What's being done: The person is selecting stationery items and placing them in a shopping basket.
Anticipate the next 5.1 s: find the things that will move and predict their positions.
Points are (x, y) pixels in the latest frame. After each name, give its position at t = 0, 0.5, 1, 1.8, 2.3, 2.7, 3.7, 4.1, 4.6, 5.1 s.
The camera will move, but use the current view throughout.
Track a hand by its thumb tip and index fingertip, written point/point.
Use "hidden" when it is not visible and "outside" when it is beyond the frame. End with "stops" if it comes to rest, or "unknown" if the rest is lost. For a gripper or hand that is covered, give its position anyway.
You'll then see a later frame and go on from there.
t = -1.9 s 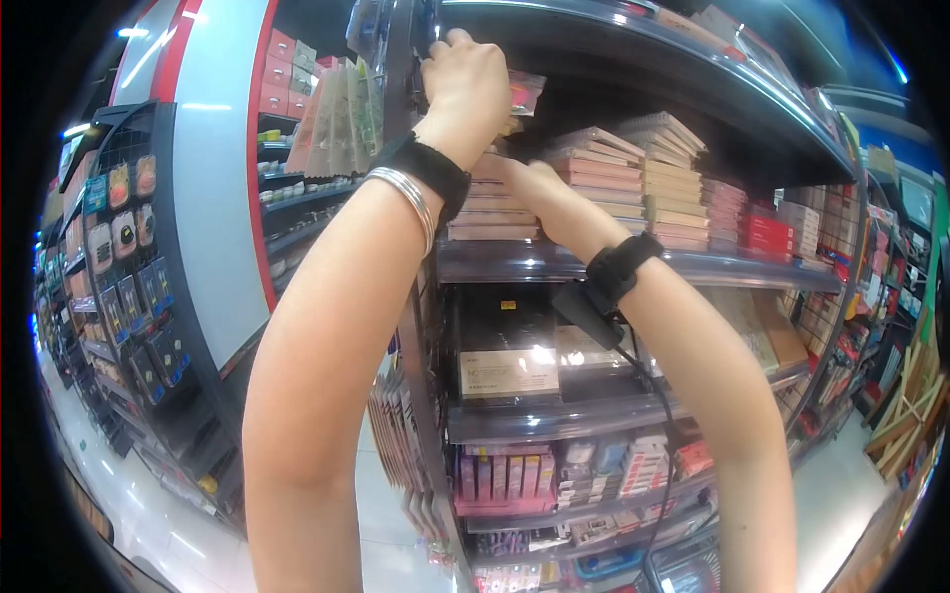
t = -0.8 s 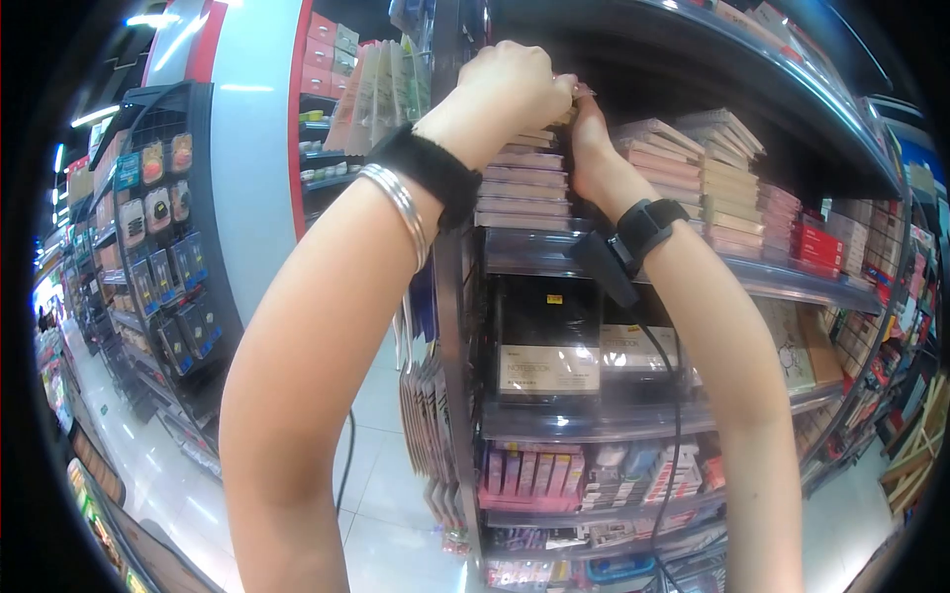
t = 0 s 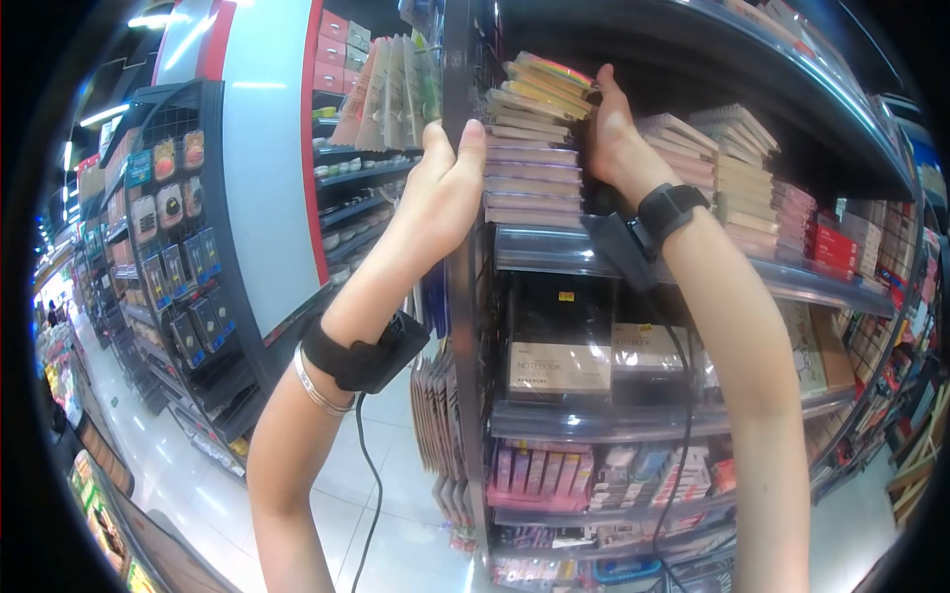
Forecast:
blue cartoon notebook: (678, 126) (678, 126) (678, 126) (668, 124) (766, 384) (700, 587) outside outside stops
blue cartoon notebook: (678, 139) (678, 139) (678, 139) (678, 139) (678, 139) (678, 139) (678, 139) (678, 139) (678, 139) (661, 131)
left hand: (475, 119)/(443, 122) (477, 113)/(448, 125) (465, 116)/(456, 124) (567, 344)/(532, 249) (673, 475)/(672, 439) (690, 585)/(694, 579) outside outside (525, 570)/(523, 579) outside
right hand: (604, 68)/(553, 89) (604, 72)/(555, 91) (586, 73)/(550, 89) (680, 121)/(685, 96) (792, 427)/(804, 420) outside/(721, 588) outside outside (814, 373)/(824, 372) (686, 143)/(683, 121)

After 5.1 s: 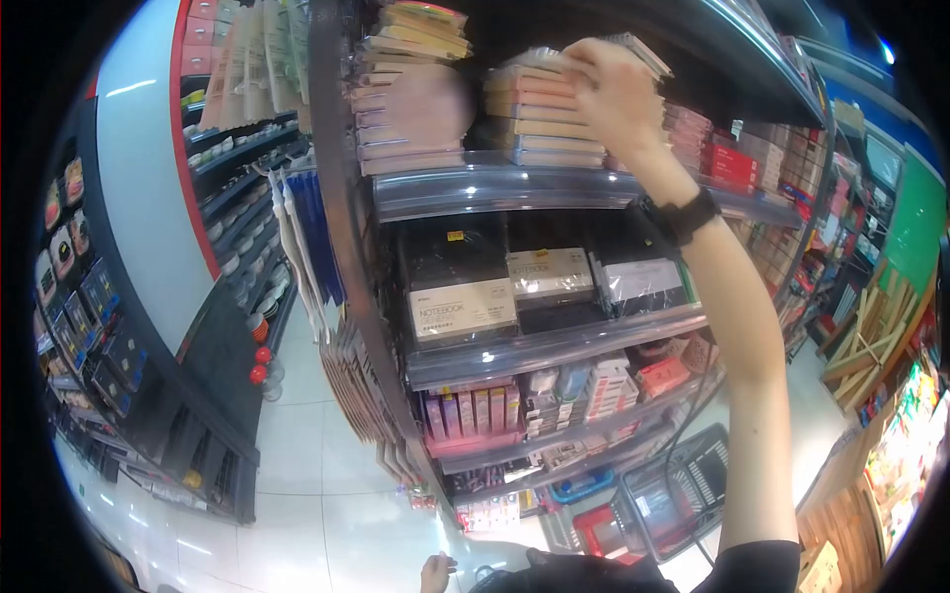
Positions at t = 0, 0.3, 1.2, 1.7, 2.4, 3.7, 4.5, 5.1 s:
blue cartoon notebook: (546, 61) (652, 292) (674, 504) (640, 509) (646, 498) (646, 498) (646, 498) hidden
blue cartoon notebook: (540, 74) (540, 74) hidden hidden hidden (626, 280) (661, 502) (643, 510)
left hand: (444, 557)/(453, 560) (481, 529)/(487, 537) (663, 503)/(663, 500) (550, 531)/(545, 528) (500, 551)/(500, 555) (447, 562)/(450, 567) (652, 508)/(655, 503) (576, 511)/(572, 509)
right hand: (573, 71)/(571, 50) (676, 364)/(672, 354) (683, 503)/(683, 496) (651, 509)/(652, 505) (657, 494)/(657, 493) (669, 311)/(661, 292) (672, 503)/(683, 483) (658, 509)/(657, 507)

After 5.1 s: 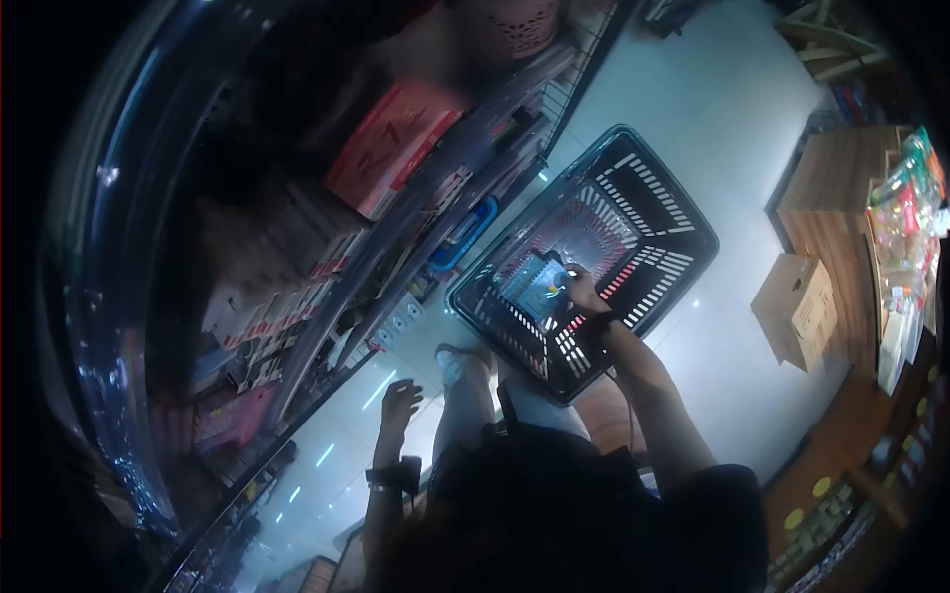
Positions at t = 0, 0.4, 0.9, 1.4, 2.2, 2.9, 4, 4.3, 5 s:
green and pink notebook: hidden hidden hidden hidden hidden (449, 450) (524, 284) (536, 295) (559, 310)
left hand: (411, 390)/(410, 379) (426, 423)/(429, 412) (385, 426)/(389, 416) (335, 475)/(343, 463) (332, 469)/(336, 454) (442, 444)/(447, 407) (422, 416)/(424, 405) (409, 417)/(410, 406) (432, 441)/(434, 432)

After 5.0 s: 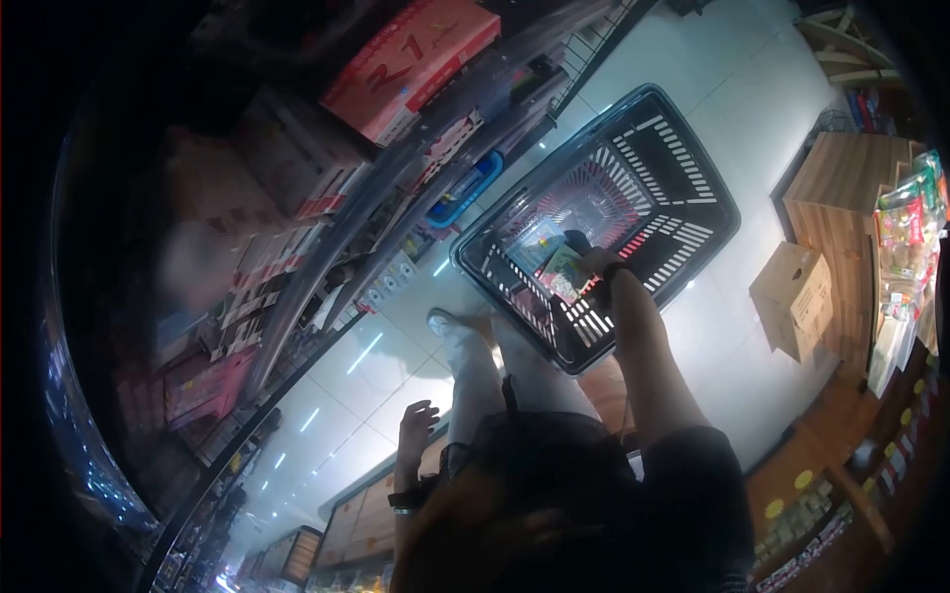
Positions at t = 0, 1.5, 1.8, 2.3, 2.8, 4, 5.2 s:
green and pink notebook: (566, 274) hidden hidden hidden (552, 412) hidden hidden
green and pink notebook: hidden hidden hidden hidden (442, 460) (550, 260) hidden
left hand: (428, 412)/(429, 402) (331, 396)/(330, 381) (342, 410)/(340, 397) (296, 450)/(300, 427) (428, 435)/(447, 398) (443, 352)/(449, 342) (300, 436)/(300, 421)

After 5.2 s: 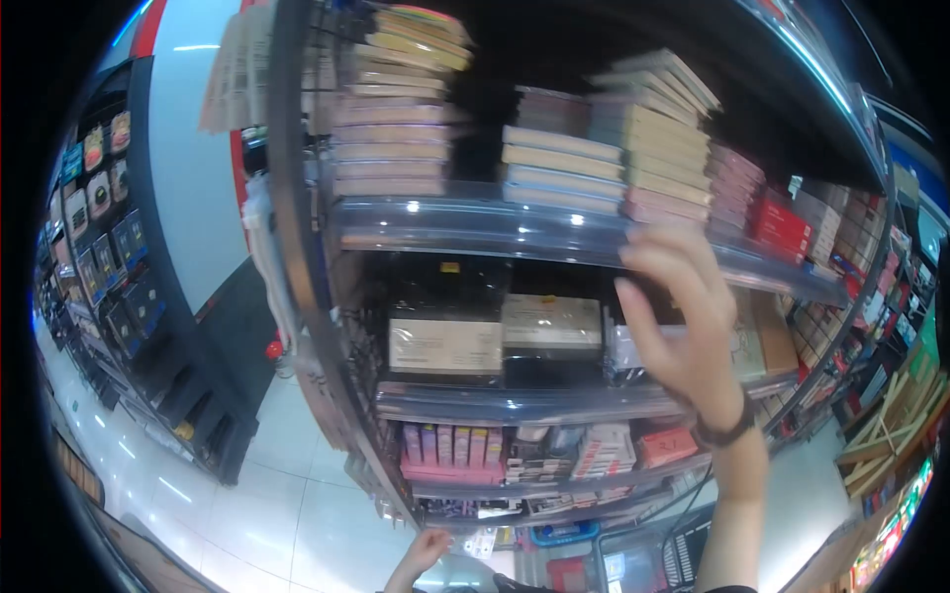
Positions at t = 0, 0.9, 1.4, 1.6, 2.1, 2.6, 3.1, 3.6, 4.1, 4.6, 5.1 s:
green and blue notebook: (563, 144) (605, 501) (634, 573) (623, 590) (619, 592) stops
green and blue notebook: (563, 162) (563, 162) (563, 162) (563, 162) (563, 162) (563, 162) (563, 162) (563, 162) (563, 162) (563, 162) (517, 167)
left hand: (448, 540)/(446, 535) (516, 521)/(539, 536) (630, 566)/(634, 560) (625, 580)/(629, 574) (619, 583)/(616, 580) (606, 589)/(602, 580) (637, 582)/(628, 587) (616, 531)/(613, 532) (430, 587)/(429, 585) (391, 572)/(393, 573) (394, 564)/(396, 564)
right hand: (632, 287)/(640, 261) (630, 524)/(634, 507) (647, 584)/(653, 577) outside (624, 590)/outside (617, 590)/outside outside (683, 589)/(678, 587) (698, 503)/(693, 506) (633, 238)/(640, 221) (567, 195)/(558, 154)

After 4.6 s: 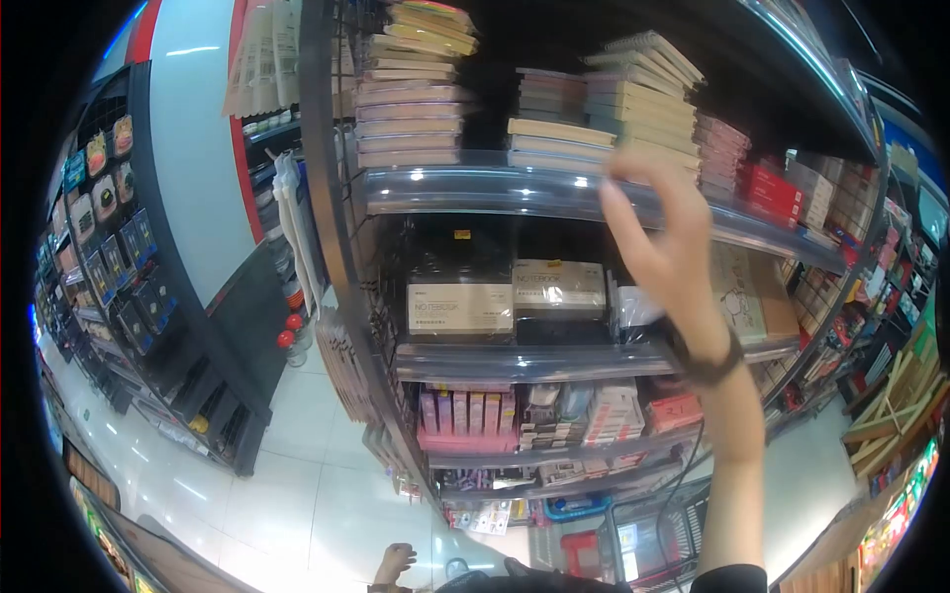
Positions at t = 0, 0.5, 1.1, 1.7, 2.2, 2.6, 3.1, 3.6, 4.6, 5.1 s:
green and blue notebook: (563, 132) (515, 134) (587, 496) (643, 555) (629, 562) (620, 562) (657, 538) hidden hidden hidden
green and blue notebook: (561, 148) (561, 148) (561, 148) (561, 148) (561, 148) (561, 148) (561, 148) (561, 148) (521, 146) (630, 395)
left hand: (409, 546)/(410, 547) (412, 538)/(413, 538) (554, 505)/(577, 527) (641, 555)/(643, 553) (645, 537)/(640, 531) (608, 536)/(609, 531) (554, 535)/(551, 529) (474, 521)/(470, 515) (451, 508)/(454, 506) (481, 507)/(485, 514)
right hand: (619, 188)/(624, 174) (562, 156)/(553, 123) (600, 518)/(601, 506) (643, 573)/(675, 538) (624, 568)/(646, 555) (623, 563)/(636, 557) (670, 501)/(673, 499) (669, 286)/(664, 266) (502, 149)/(513, 134) (652, 419)/(655, 400)

